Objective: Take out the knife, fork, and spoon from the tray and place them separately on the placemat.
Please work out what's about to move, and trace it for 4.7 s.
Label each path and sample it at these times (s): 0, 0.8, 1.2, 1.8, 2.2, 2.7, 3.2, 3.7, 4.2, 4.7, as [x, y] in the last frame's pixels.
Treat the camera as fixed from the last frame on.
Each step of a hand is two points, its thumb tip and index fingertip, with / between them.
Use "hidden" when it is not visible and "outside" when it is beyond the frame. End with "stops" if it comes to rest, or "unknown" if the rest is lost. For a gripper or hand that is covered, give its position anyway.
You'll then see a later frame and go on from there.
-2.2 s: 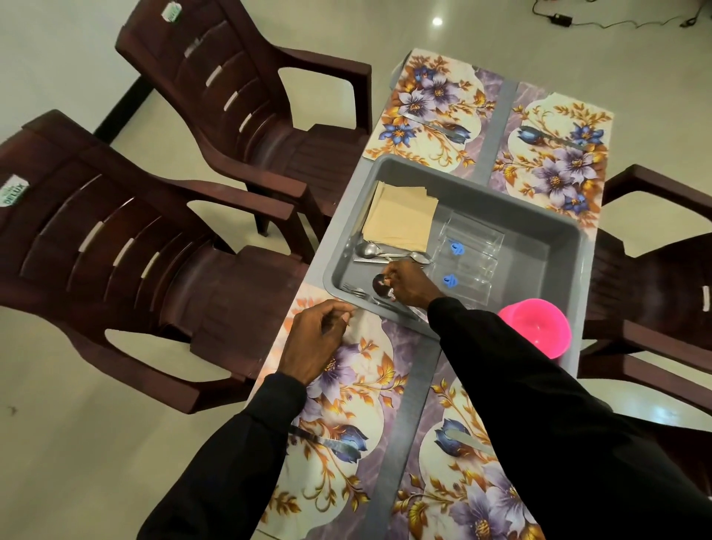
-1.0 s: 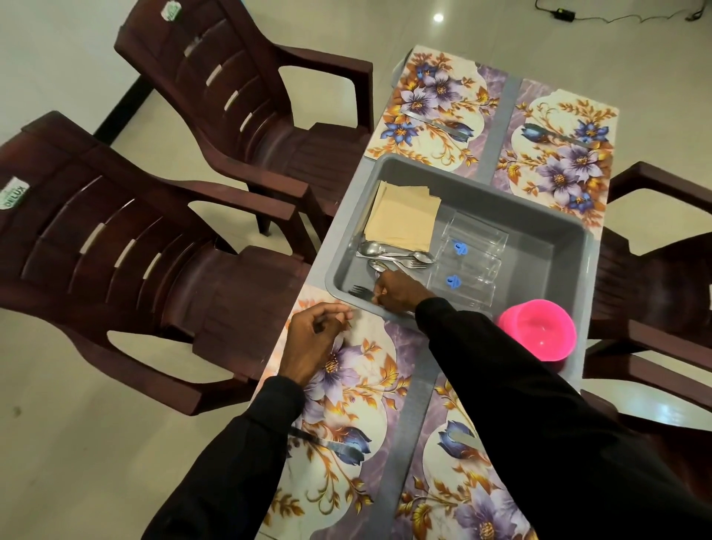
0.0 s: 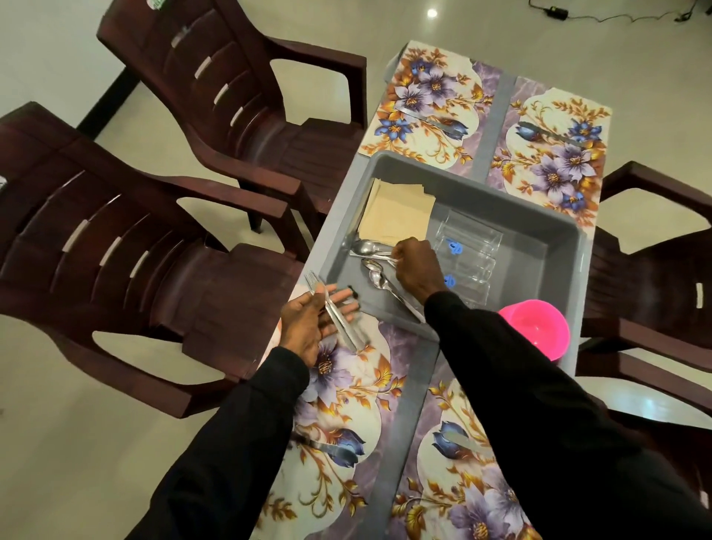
steel fork: hidden [373, 265] [381, 271] [384, 292] [383, 292] [375, 276] [398, 317] [434, 387] [440, 467] [449, 538]
steel fork: hidden [371, 263] [379, 268] [382, 292] [381, 292] [372, 277] [374, 318] [400, 395] [435, 475] [435, 524]
steel fork: [337, 313] [329, 327] [331, 330] [334, 345] [337, 350] [343, 332] [363, 333] [396, 428] [439, 529] outside
steel fork: [333, 315] [323, 330] [324, 334] [329, 352] [331, 359] [338, 346] [362, 349] [402, 466] outside outside
left hand: [326, 288]/[338, 294] [327, 316]/[336, 310] [329, 315]/[337, 310] [332, 329]/[342, 320] [334, 333]/[344, 324] [338, 313]/[345, 305] [354, 306]/[355, 300] [394, 380]/[394, 373] [436, 469]/[432, 457] [441, 531]/[429, 511]
right hand: [408, 265]/[397, 262] [389, 277]/[392, 278] [391, 271]/[393, 276] [411, 287]/[402, 290] [414, 284]/[409, 282] [422, 274]/[420, 266] [435, 326]/[435, 315] [433, 354]/[437, 345] [427, 438]/[435, 433] [445, 514]/[444, 511]

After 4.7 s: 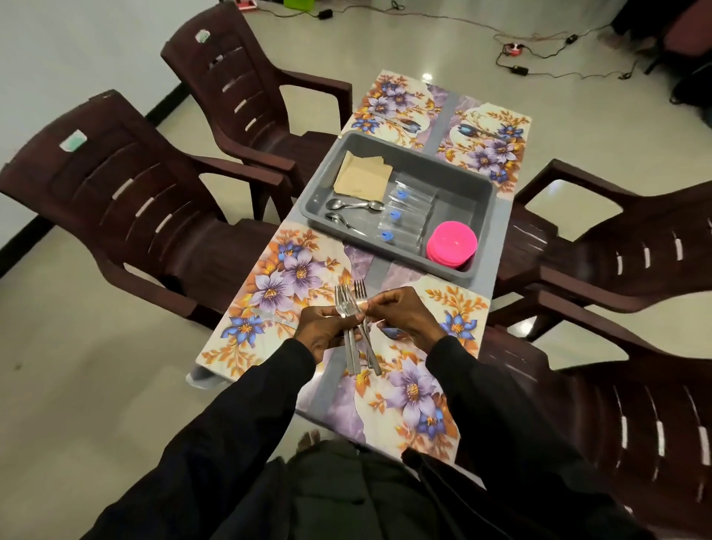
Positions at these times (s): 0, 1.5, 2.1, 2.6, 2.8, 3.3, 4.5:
steel fork: [365, 318] [412, 378] [401, 442] [383, 442] [382, 442] hidden hidden
steel fork: [363, 333] [374, 384] [316, 440] [298, 470] [291, 475] [286, 471] [265, 326]
steel fork: [350, 331] [374, 391] [310, 457] [287, 492] [279, 499] [268, 504] [187, 330]
steel fork: [346, 332] [370, 392] [307, 459] [284, 495] [276, 502] [264, 508] [183, 331]
left hand: [362, 320]/[357, 318] [378, 378]/[376, 370] [312, 446]/[310, 432] [286, 484]/[281, 464] [279, 491]/[276, 471] [257, 497]/[264, 478] [179, 317]/[190, 312]
right hand: [365, 308]/[365, 311] [409, 375]/[407, 372] [404, 449]/[402, 447] [390, 443]/[388, 443] [391, 442]/[388, 444] [321, 465]/[320, 466] [244, 319]/[243, 318]

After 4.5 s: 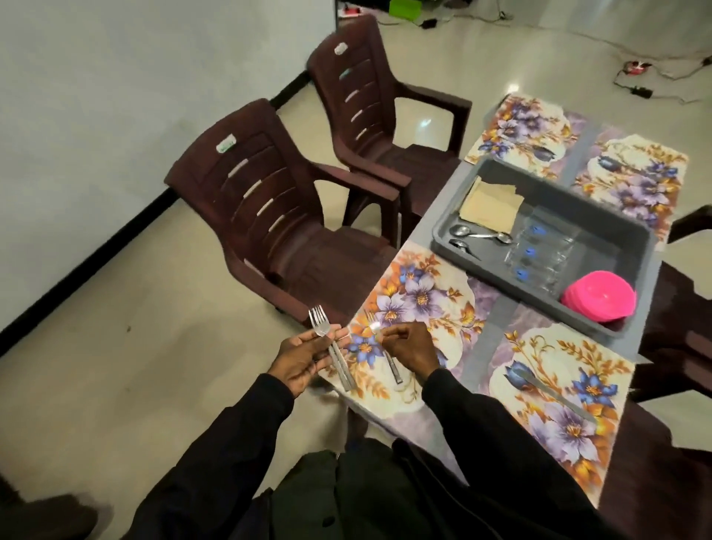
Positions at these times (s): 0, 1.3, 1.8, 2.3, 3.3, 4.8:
steel fork: [385, 349] hidden hidden [443, 263] stops
steel fork: [336, 349] [332, 218] [337, 215] [325, 223] [156, 211] [208, 69]
steel fork: [333, 350] [328, 218] [332, 214] [321, 222] [140, 213] [183, 54]
left hand: [333, 336]/[338, 330] [332, 209]/[341, 212] [338, 206]/[346, 209] [326, 211]/[336, 216] [135, 199]/[159, 204] [181, 44]/[196, 57]

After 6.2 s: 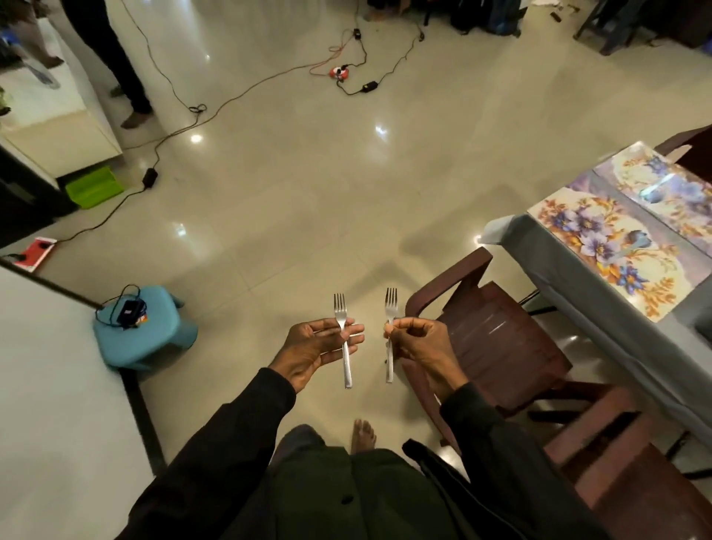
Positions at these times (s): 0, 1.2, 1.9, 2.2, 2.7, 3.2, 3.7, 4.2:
steel fork: [390, 334] [487, 190] [549, 176] [562, 187] [563, 197] [566, 191] stops
steel fork: [345, 340] [461, 158] [528, 119] [534, 104] [552, 100] [568, 100] [594, 88] [641, 72]
left hand: [350, 333]/[351, 323] [470, 149]/[471, 163] [532, 115]/[535, 123] [541, 99]/[542, 109] [560, 95]/[559, 105] [575, 94]/[574, 105] [602, 82]/[602, 93] [644, 70]/[647, 78]
right hand: [389, 329]/[387, 331] [490, 185]/[489, 190] [547, 178]/[546, 176] [560, 190]/[560, 186] [560, 201]/[560, 200] [566, 194]/[562, 194] [599, 147]/[600, 145] [637, 71]/[635, 74]

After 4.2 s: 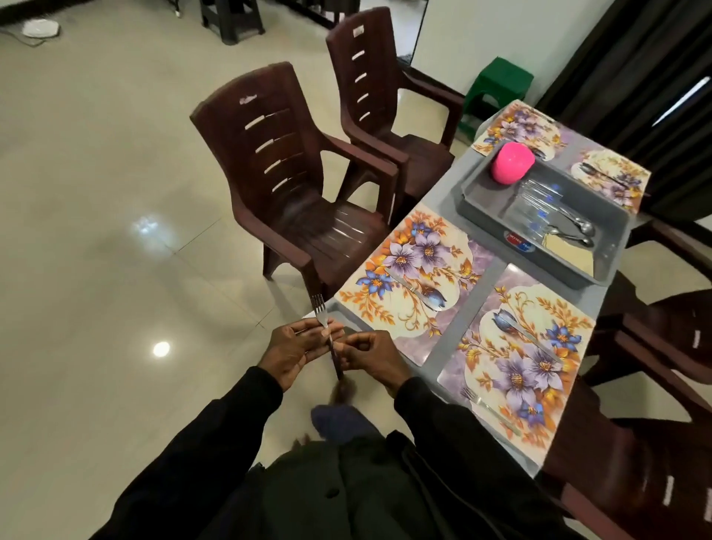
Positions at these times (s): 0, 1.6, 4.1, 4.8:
steel fork: [328, 336] [350, 171] [455, 217] [423, 153]
left hand: [327, 333]/[331, 324] [354, 191]/[361, 189] [357, 148]/[361, 152] [301, 105]/[305, 114]
right hand: [337, 346]/[336, 347] [346, 210]/[346, 214] [449, 232]/[448, 244] [346, 152]/[341, 149]

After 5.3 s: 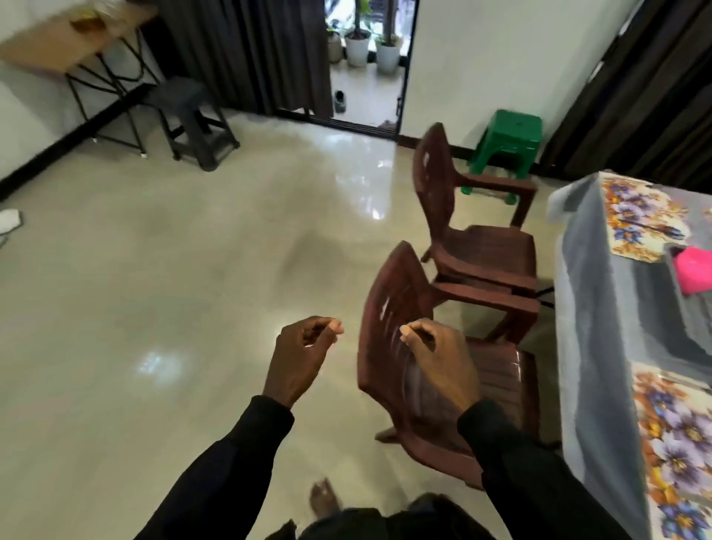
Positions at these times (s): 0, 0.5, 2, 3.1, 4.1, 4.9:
left hand: [337, 322]/[342, 326] [244, 274]/[237, 263] [356, 64]/[358, 71] [501, 39]/[502, 48] [645, 70]/[642, 83] outside
right hand: [403, 330]/[402, 337] [274, 276]/[286, 262] [385, 77]/[388, 77] [508, 52]/[511, 55] [641, 94]/[642, 101] outside

